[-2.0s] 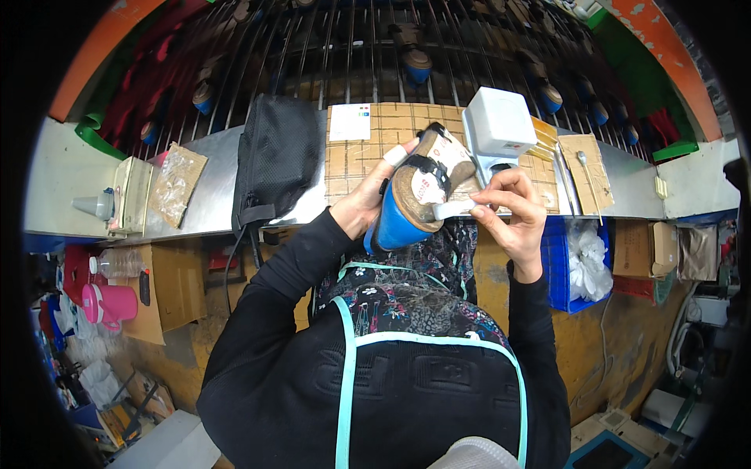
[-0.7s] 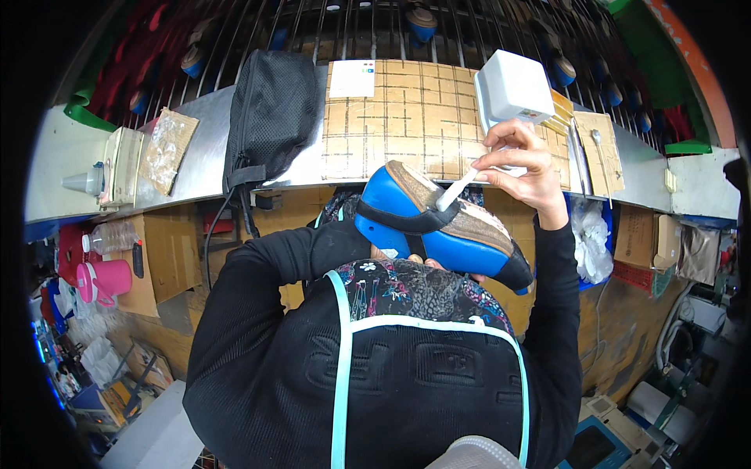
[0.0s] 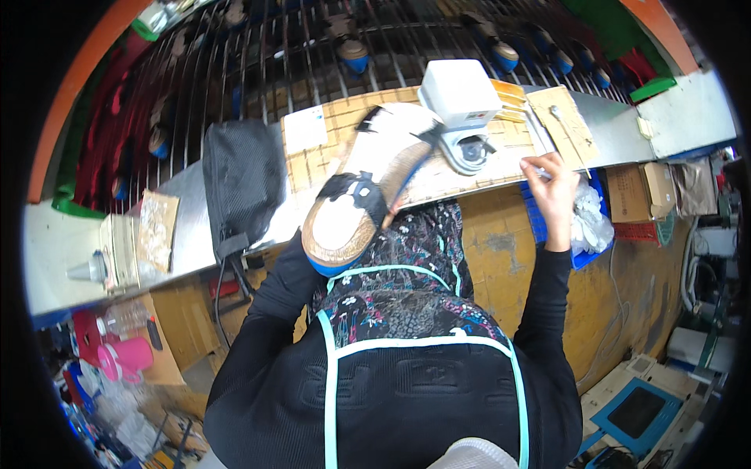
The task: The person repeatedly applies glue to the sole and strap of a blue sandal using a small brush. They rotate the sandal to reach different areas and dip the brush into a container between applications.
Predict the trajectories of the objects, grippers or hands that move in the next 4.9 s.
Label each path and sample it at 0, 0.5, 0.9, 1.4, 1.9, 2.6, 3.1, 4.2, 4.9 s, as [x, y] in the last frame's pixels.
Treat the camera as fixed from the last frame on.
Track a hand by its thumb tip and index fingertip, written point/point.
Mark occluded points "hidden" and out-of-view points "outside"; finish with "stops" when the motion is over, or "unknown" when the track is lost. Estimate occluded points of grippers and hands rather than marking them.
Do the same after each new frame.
cork-soled sandal on blue last: [366, 188] [375, 170] [389, 160] [327, 146] [269, 83] [231, 84] [221, 92] stops
cork-soled sandal on blue last: [350, 46] [350, 46] [350, 46] [350, 46] [350, 46] [350, 46] [328, 43] [349, 106] [308, 117]
small white glue brush: [516, 161] [489, 167] [446, 99] [369, 96] [414, 153] [421, 169] [352, 45] [503, 166] [485, 159]
left hand: [350, 167]/[394, 183] [333, 145]/[377, 151] [341, 148]/[389, 145] [279, 138]/[333, 122] [247, 98]/[294, 80] [228, 108]/[224, 120] [328, 79]/[310, 76] [349, 159]/[337, 66] [303, 155]/[277, 95]
right hand: [523, 164]/[527, 159] [496, 173]/[498, 171] [459, 122]/[464, 113] [393, 109]/[396, 97] [429, 163]/[431, 151] [431, 176]/[431, 168] [334, 65]/[361, 60] [513, 179]/[515, 180] [500, 167]/[505, 170]

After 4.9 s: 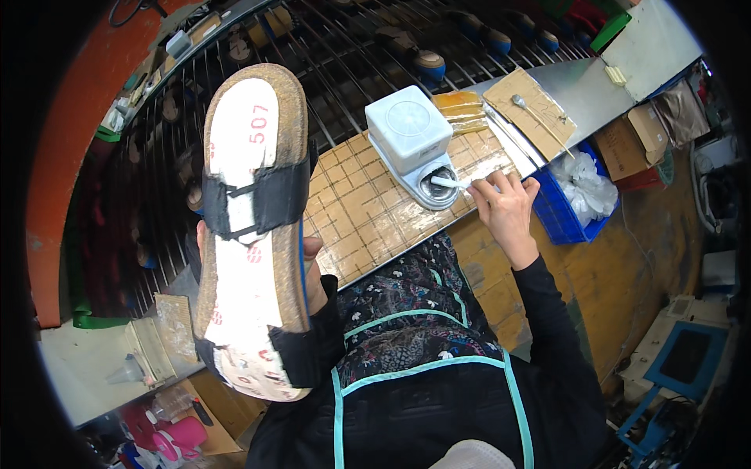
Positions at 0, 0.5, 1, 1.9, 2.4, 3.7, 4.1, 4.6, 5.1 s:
cork-soled sandal on blue last: [256, 234] [326, 234] [370, 218] [360, 229] [363, 230] [341, 229] [337, 229] [328, 223] [321, 217]
small white glue brush: [455, 184] [462, 195] [418, 190] [398, 171] [409, 166] [387, 201] [375, 200] [383, 210] [395, 239]
left hand: [266, 268]/[226, 212] [271, 218]/[269, 179] [384, 205]/[349, 195] [371, 229]/[359, 231] [374, 232]/[362, 233] [348, 221]/[334, 226] [342, 224]/[335, 228] [335, 219]/[322, 222] [318, 208]/[305, 207]
right hand: [473, 188]/[479, 189] [477, 196]/[476, 206] [443, 206]/[450, 192] [429, 177]/[431, 159] [439, 180]/[441, 161] [423, 216]/[424, 198] [417, 211]/[417, 195] [415, 216]/[418, 198] [423, 238]/[421, 221]

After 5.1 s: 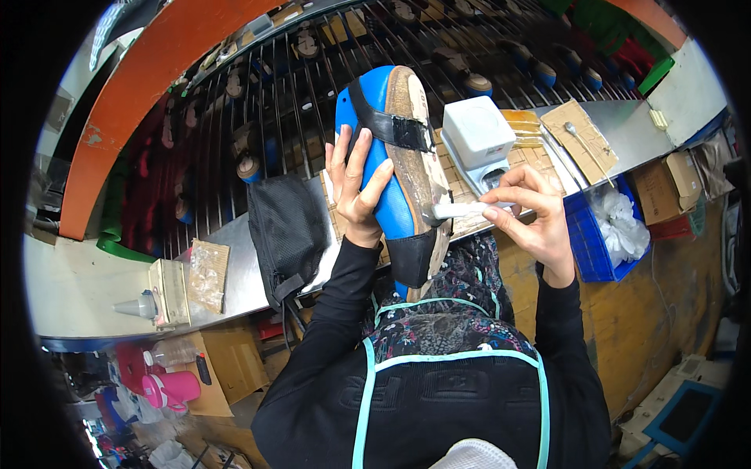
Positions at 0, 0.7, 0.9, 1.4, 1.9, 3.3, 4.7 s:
cork-soled sandal on blue last: [399, 182] [404, 176] [401, 176] [393, 173] [405, 165] [417, 161] [460, 201]
small white glue brush: [462, 210] [471, 218] [459, 221] [456, 206] [472, 223] [478, 195] [491, 185]
left hand: [400, 171]/[395, 162] [418, 164]/[380, 148] [416, 164]/[378, 146] [410, 164]/[374, 139] [397, 150]/[383, 122] [404, 157]/[391, 124] [458, 266]/[478, 227]
right hand: [486, 213]/[486, 198] [485, 230]/[483, 218] [474, 235]/[476, 220] [473, 216]/[475, 200] [483, 228]/[486, 214] [486, 206]/[493, 190] [499, 190]/[501, 176]

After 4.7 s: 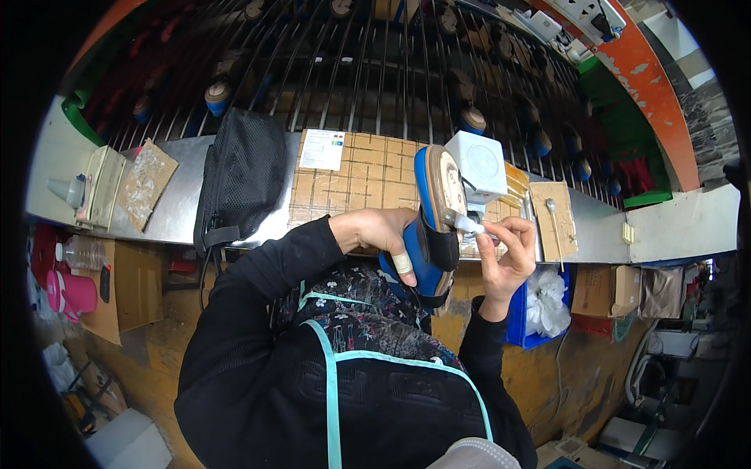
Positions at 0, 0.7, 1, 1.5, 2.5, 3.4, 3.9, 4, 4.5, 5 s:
cork-soled sandal on blue last: [431, 225] [428, 243] [428, 244] [427, 256] [360, 204] [350, 207] [396, 214] [393, 217] stops
small white glue brush: [471, 225] [472, 203] [468, 235] [485, 220] [484, 249] [471, 245] [430, 221] [425, 214] [427, 178] [425, 207]
left hand: [404, 285]/[435, 255] [402, 296]/[431, 261] [399, 298]/[427, 267] [399, 305]/[430, 271] [334, 209]/[363, 177] [316, 167]/[369, 182] [378, 188]/[403, 187] [377, 195]/[396, 193] [379, 206]/[388, 187] [376, 174]/[402, 180]
right hand: [475, 234]/[485, 222] [482, 217]/[489, 205] [480, 237]/[487, 223] [489, 237]/[498, 221] [490, 264]/[493, 265] [479, 252]/[473, 254] [446, 241]/[456, 228] [440, 236]/[449, 224] [442, 201]/[451, 188] [450, 218]/[456, 203]

